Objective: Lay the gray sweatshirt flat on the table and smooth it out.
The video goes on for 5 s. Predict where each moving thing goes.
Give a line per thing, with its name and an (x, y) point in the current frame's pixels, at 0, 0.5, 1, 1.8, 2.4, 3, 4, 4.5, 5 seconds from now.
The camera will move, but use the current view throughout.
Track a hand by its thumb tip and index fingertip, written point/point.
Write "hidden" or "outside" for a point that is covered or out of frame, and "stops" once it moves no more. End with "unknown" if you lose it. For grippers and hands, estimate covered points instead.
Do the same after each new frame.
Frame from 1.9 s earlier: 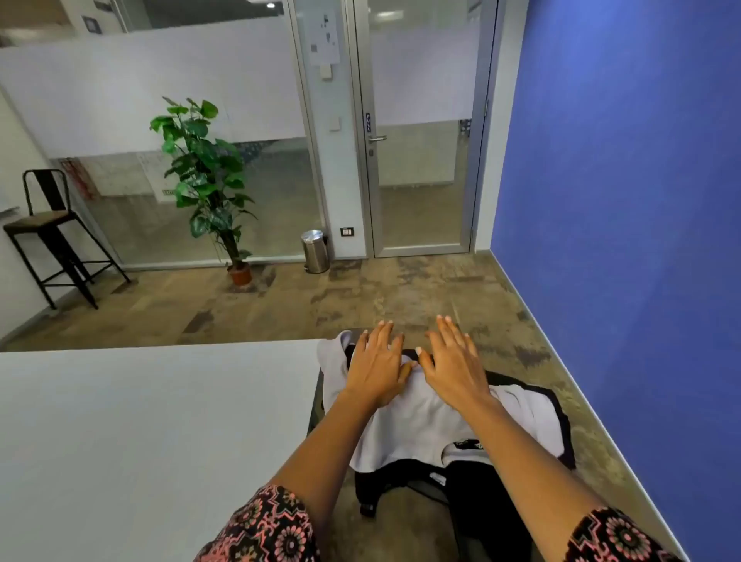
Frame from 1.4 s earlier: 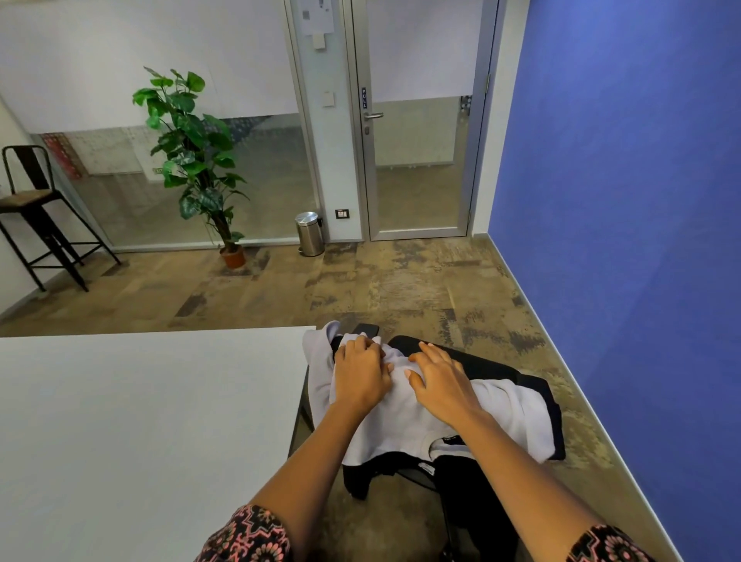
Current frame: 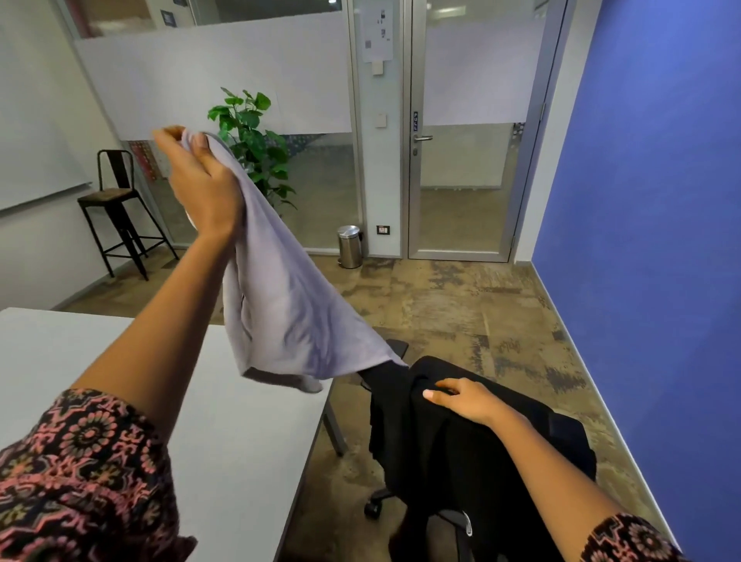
gray sweatshirt: (284, 301) (254, 355) (262, 372) (57, 414) outside outside outside outside outside
black garment: (463, 452) (450, 459) (405, 480) (152, 386) (1, 381) hidden (88, 420) (71, 419) (33, 404)
left hand: (194, 142)/(195, 142) (198, 191)/(197, 193) (231, 247)/(227, 251) (5, 240)/(4, 240) outside outside outside outside outside
right hand: (424, 391)/(435, 385) (433, 384)/(438, 387) (408, 315)/(408, 321) (29, 153)/(41, 160) outside unknown

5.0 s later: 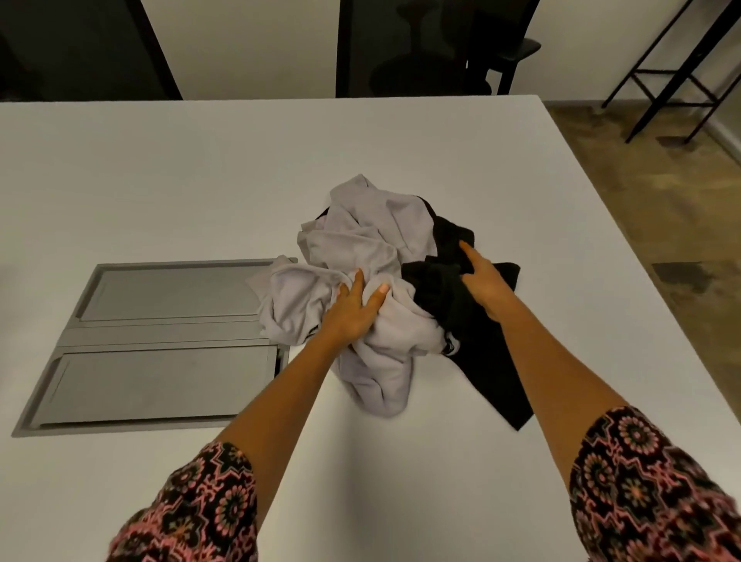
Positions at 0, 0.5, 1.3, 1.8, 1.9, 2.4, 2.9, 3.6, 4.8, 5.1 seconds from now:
gray sweatshirt: (353, 278) (351, 271) (348, 286) (221, 485) outside outside hidden hidden outside outside
black garment: (461, 307) (478, 291) (490, 322) stops
left hand: (385, 285)/(358, 271) (418, 333)/(407, 281) (357, 311)/(328, 280) (114, 450)/(173, 353) outside/(151, 417) outside outside unknown
right hand: (456, 271)/(465, 242) (434, 331)/(424, 299) (431, 356)/(435, 294) (437, 347)/(402, 329) (448, 376)/(404, 344) unknown

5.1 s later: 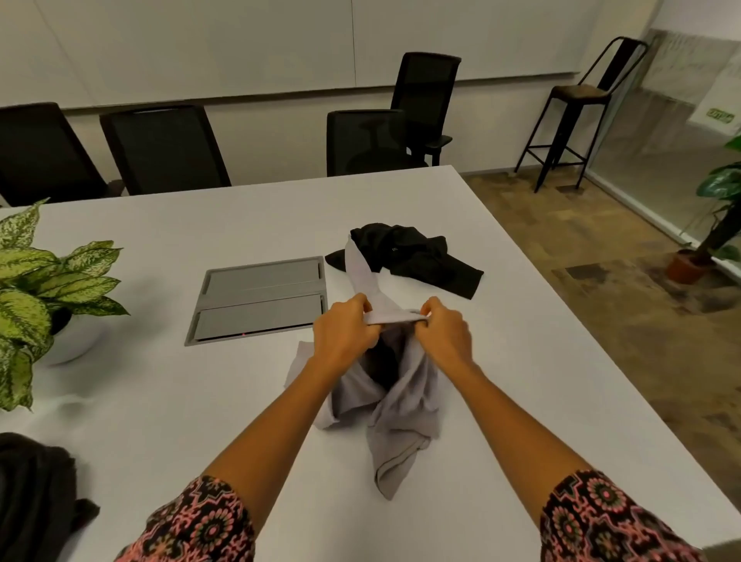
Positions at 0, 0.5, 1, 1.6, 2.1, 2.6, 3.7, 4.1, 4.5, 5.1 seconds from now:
gray sweatshirt: (382, 382) (412, 327) (430, 303) (461, 395) (454, 412) (429, 430) (410, 417) (414, 416) (406, 408) (405, 420)
left hand: (381, 319)/(368, 309) (307, 292)/(308, 280) (333, 306)/(344, 288) (436, 457)/(409, 463) (397, 437)/(379, 408) (321, 481)/(298, 453) (302, 289)/(289, 282) (331, 376)/(309, 366) (326, 398)/(290, 387) (309, 406)/(271, 396)
right hand: (424, 319)/(424, 315) (513, 253)/(507, 248) (572, 232)/(562, 235) (552, 427)/(551, 432) (500, 422)/(506, 401) (491, 453)/(505, 431) (440, 379)/(452, 363) (480, 358)/(496, 348) (482, 339)/(496, 327) (489, 380)/(508, 362)

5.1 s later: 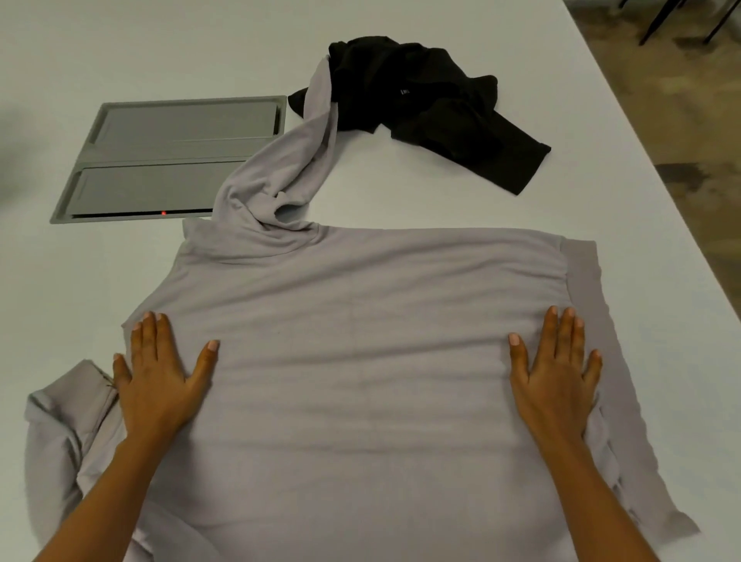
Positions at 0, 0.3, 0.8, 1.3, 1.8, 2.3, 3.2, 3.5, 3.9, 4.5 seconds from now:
gray sweatshirt: (365, 388) (366, 411) (339, 463) (316, 485) (314, 487) (342, 467) (351, 465) (336, 473) (304, 476) (298, 487)
left hand: (211, 347)/(158, 320) (208, 361)/(156, 329) (116, 516)/(77, 479) outside (140, 549)/(130, 501) (185, 473)/(143, 424) (248, 446)/(217, 391) (222, 447)/(196, 392) (187, 444)/(158, 390) (196, 445)/(160, 385)
right hand: (521, 341)/(562, 314) (532, 373)/(572, 344) (446, 454)/(485, 413) (429, 491)/(472, 448) (376, 501)/(426, 456) (533, 486)/(573, 451) (482, 470)/(516, 431) (473, 493)/(518, 449) (497, 502)/(556, 471) (502, 532)/(559, 488)

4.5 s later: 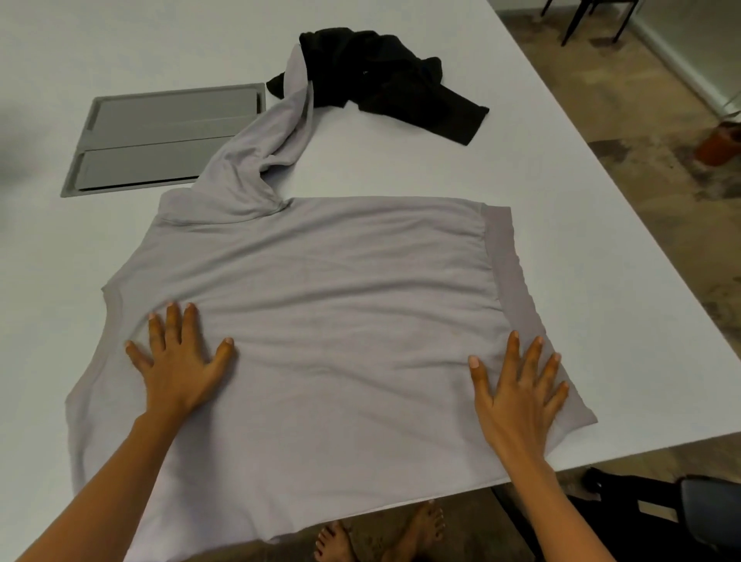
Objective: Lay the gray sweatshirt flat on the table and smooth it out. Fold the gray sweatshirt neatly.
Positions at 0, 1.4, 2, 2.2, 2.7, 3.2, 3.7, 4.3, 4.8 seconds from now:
gray sweatshirt: (318, 348) (307, 340) (306, 351) (306, 352) (308, 357) (313, 365) (308, 371) (320, 343) (296, 316)
left hand: (227, 340)/(188, 305) (488, 373)/(488, 326) (212, 373)/(193, 340) (212, 374)/(191, 339) (276, 502)/(262, 450) (302, 542)/(294, 526) outside unknown
right hand: (477, 364)/(517, 336) (437, 226)/(449, 203) (371, 357)/(385, 323) (369, 360)/(383, 322) (306, 506)/(301, 456) (323, 515)/(319, 500) (335, 486)/(325, 477) (440, 422)/(434, 411) (429, 315)/(429, 307)

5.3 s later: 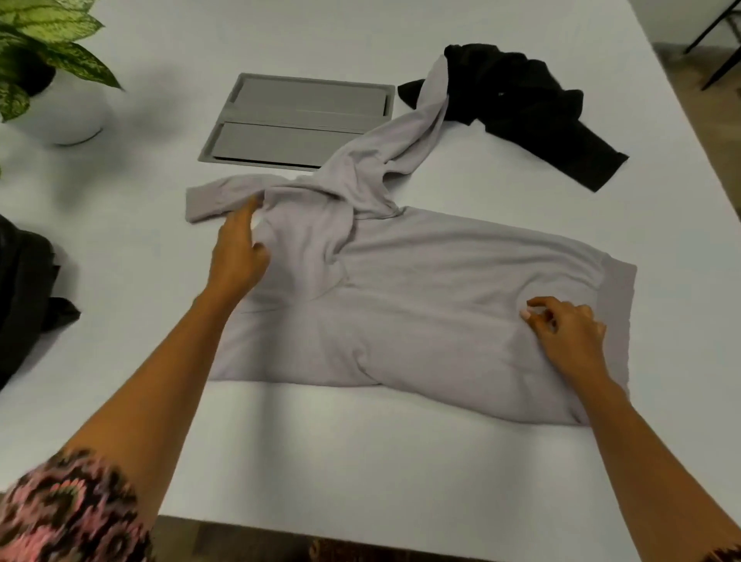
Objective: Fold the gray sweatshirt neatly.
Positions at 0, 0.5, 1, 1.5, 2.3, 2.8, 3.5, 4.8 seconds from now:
left hand: (264, 256)/(256, 218) (311, 360)/(287, 318) (309, 360)/(285, 317) (311, 362)/(287, 317) (387, 397)/(393, 388) (399, 393)/(393, 390) (416, 374)/(411, 360) (296, 323)/(279, 288)
right hand: (529, 312)/(531, 309) (583, 345)/(600, 369) (619, 352)/(640, 358) (656, 356)/(661, 365) (669, 393)/(662, 357) (675, 401)/(658, 362) (631, 386)/(648, 362) (539, 370)/(569, 342)

